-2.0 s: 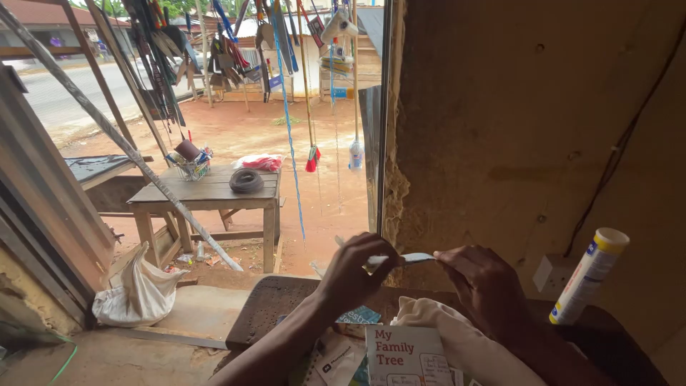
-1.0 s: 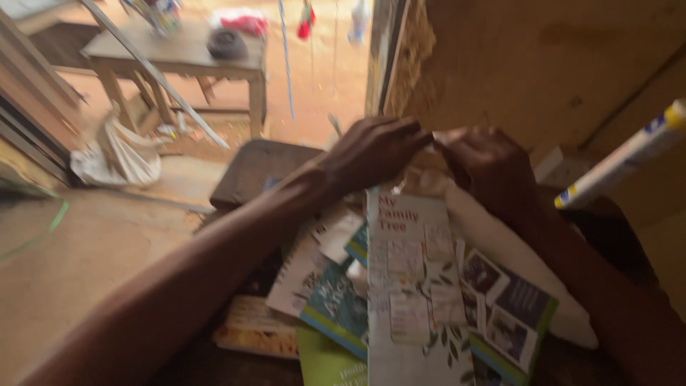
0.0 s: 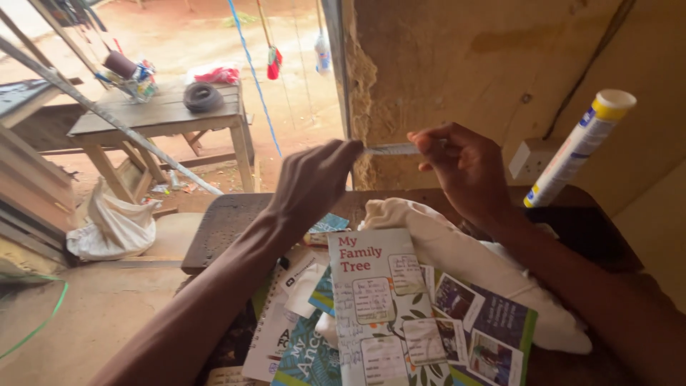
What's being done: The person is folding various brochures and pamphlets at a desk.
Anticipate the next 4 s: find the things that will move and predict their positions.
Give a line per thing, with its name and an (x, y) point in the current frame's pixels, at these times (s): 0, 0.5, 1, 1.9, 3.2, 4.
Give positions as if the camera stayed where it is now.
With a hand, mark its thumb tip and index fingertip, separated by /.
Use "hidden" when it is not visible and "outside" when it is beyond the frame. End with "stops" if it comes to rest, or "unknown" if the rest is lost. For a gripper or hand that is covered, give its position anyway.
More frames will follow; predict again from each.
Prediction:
folded paper strip: (391, 149) (391, 163) (392, 171) (385, 176) (381, 143) (365, 139)
left hand: (350, 162)/(358, 149) (371, 175)/(376, 164) (370, 181)/(369, 178) (373, 191)/(378, 177) (332, 145)/(338, 143) (303, 123)/(308, 113)
right hand: (423, 141)/(417, 142) (411, 163)/(406, 154) (405, 166)/(410, 159) (397, 185)/(389, 173) (420, 148)/(414, 145) (418, 151)/(411, 163)

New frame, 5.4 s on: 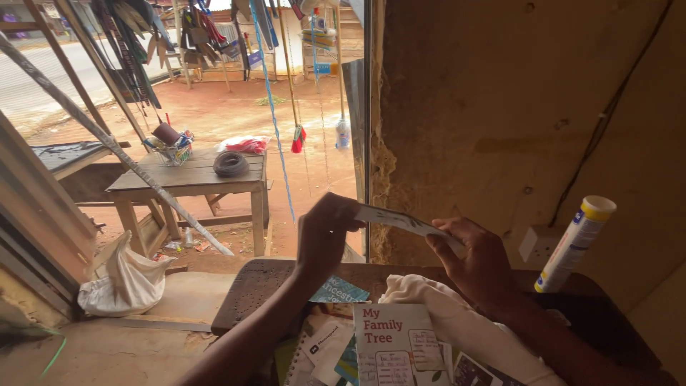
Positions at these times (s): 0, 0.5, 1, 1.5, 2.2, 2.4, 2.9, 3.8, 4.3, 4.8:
folded paper strip: (402, 222) (378, 228) (375, 225) (373, 220) (364, 138) (365, 144) (361, 146) (363, 156) (374, 162) (375, 134)
left hand: (349, 207)/(354, 210) (382, 232)/(399, 218) (345, 200)/(371, 201) (319, 167)/(346, 178) (297, 55)/(323, 85) (303, 54)/(331, 79) (292, 65)/(321, 89) (279, 79)/(311, 114) (307, 68)/(333, 95) (346, 63)/(360, 68)
right hand: (429, 238)/(435, 225) (413, 250)/(408, 262) (411, 243)/(412, 260) (399, 236)/(389, 234) (380, 146)/(377, 174) (380, 158)/(376, 184) (387, 160)/(386, 196) (374, 182)/(382, 169) (378, 189)/(368, 180) (386, 155)/(377, 170)

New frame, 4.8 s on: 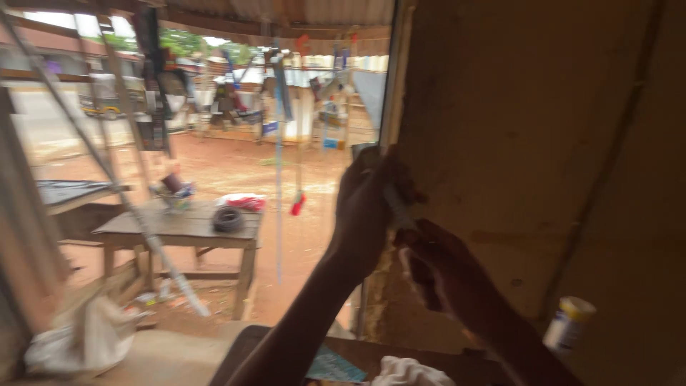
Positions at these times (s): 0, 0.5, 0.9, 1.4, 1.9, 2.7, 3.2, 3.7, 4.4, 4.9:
folded paper strip: (402, 214) (426, 206) (440, 230) (457, 248) (446, 252) (443, 239) (453, 233) (444, 216) (438, 192) (429, 187)
left hand: (385, 152)/(397, 158) (403, 149)/(419, 144) (430, 169)/(435, 170) (458, 193)/(458, 192) (443, 172)/(451, 181) (429, 159)/(448, 187) (441, 162)/(476, 190) (446, 168)/(476, 185) (438, 167)/(474, 180) (421, 155)/(459, 191)
right hand: (410, 234)/(398, 246) (438, 224)/(426, 256) (438, 224)/(414, 231) (453, 221)/(427, 221) (439, 219)/(418, 233) (432, 204)/(410, 218) (441, 208)/(423, 219) (445, 218)/(431, 209) (439, 212)/(426, 230) (427, 222)/(418, 243)

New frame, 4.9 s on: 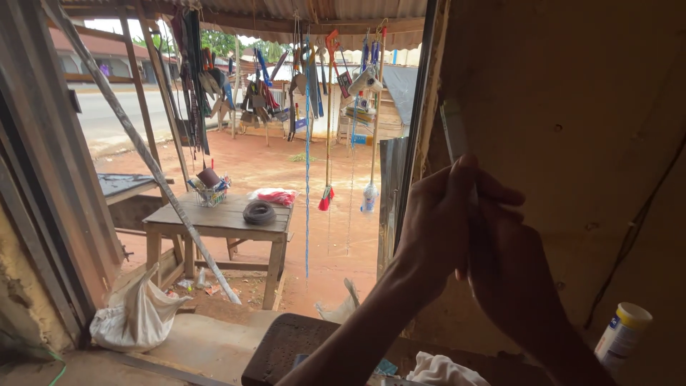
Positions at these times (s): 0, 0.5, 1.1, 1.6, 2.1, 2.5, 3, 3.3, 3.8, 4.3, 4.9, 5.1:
folded paper strip: (469, 188) (432, 167) (405, 185) (384, 185) (381, 191) (363, 157) (449, 174) (458, 179) (479, 191) (488, 202) (464, 208) (470, 207)
left hand: (464, 155)/(503, 192) (423, 138)/(458, 171) (385, 139)/(399, 165) (357, 146)/(372, 167) (343, 143)/(359, 165) (334, 135)/(365, 151) (447, 149)/(472, 171) (456, 157)/(488, 173) (477, 170)/(472, 154) (472, 178)/(477, 175) (436, 145)/(454, 149) (439, 141)/(456, 142)
right hand: (466, 223)/(455, 244) (443, 243)/(446, 241) (426, 247)/(428, 239) (422, 251)/(405, 215) (433, 260)/(435, 275) (449, 228)/(451, 213) (462, 231)/(457, 217) (465, 225)/(456, 211) (489, 208)/(474, 221) (506, 203)/(478, 220) (467, 223)/(461, 225) (470, 223)/(471, 227)

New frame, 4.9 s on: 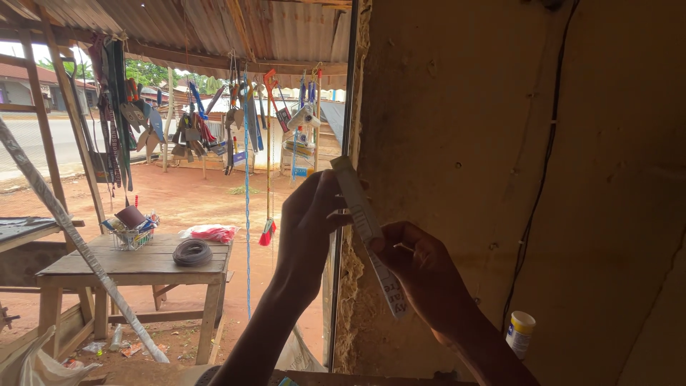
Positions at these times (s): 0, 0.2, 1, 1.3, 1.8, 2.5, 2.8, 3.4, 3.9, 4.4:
folded paper strip: (369, 234) (372, 232) (393, 254) (394, 257) (402, 268) (400, 315) (398, 317) (404, 316) (395, 302) (372, 269)
left hand: (337, 179)/(356, 181) (338, 176)/(356, 176) (374, 205)/(372, 192) (386, 214)/(380, 199) (392, 217)/(389, 191) (416, 271)/(421, 271) (412, 273)/(415, 271) (410, 263)/(417, 260) (389, 235)/(399, 230) (350, 200)/(355, 191)
right hand: (374, 246)/(371, 249) (376, 247)/(379, 250) (391, 237)/(395, 238) (391, 237)/(396, 233) (396, 234)/(399, 225) (411, 289)/(412, 278) (411, 287)/(412, 283) (418, 273)/(415, 271) (409, 247)/(410, 223) (366, 229)/(370, 231)

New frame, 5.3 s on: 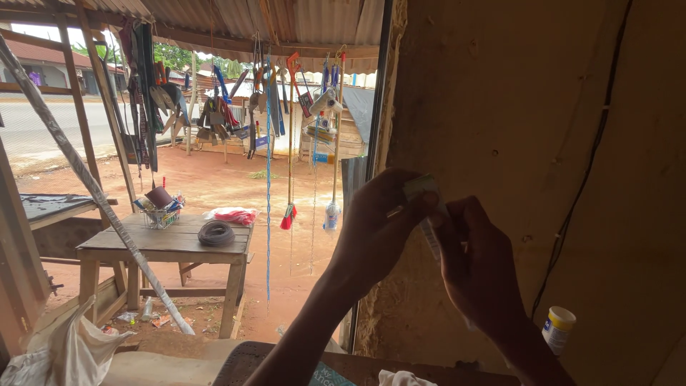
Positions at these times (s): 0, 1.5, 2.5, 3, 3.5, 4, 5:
folded paper strip: (433, 238) (400, 336) (408, 338) (387, 375) (386, 381) (389, 376) (395, 376)
white cloth: (405, 380) (405, 380) outside outside stops
left hand: (427, 194)/(419, 177) (359, 313)/(362, 310) (369, 341)/(371, 337) (371, 367)/(379, 362) (368, 373)/(373, 368) (365, 371)/(376, 362) (352, 365)/(365, 362)
right hand: (433, 220)/(438, 224) (436, 348)/(433, 348) outside outside/(405, 370) (410, 380)/(410, 375) (420, 378)/(423, 373) (446, 382)/(438, 379)

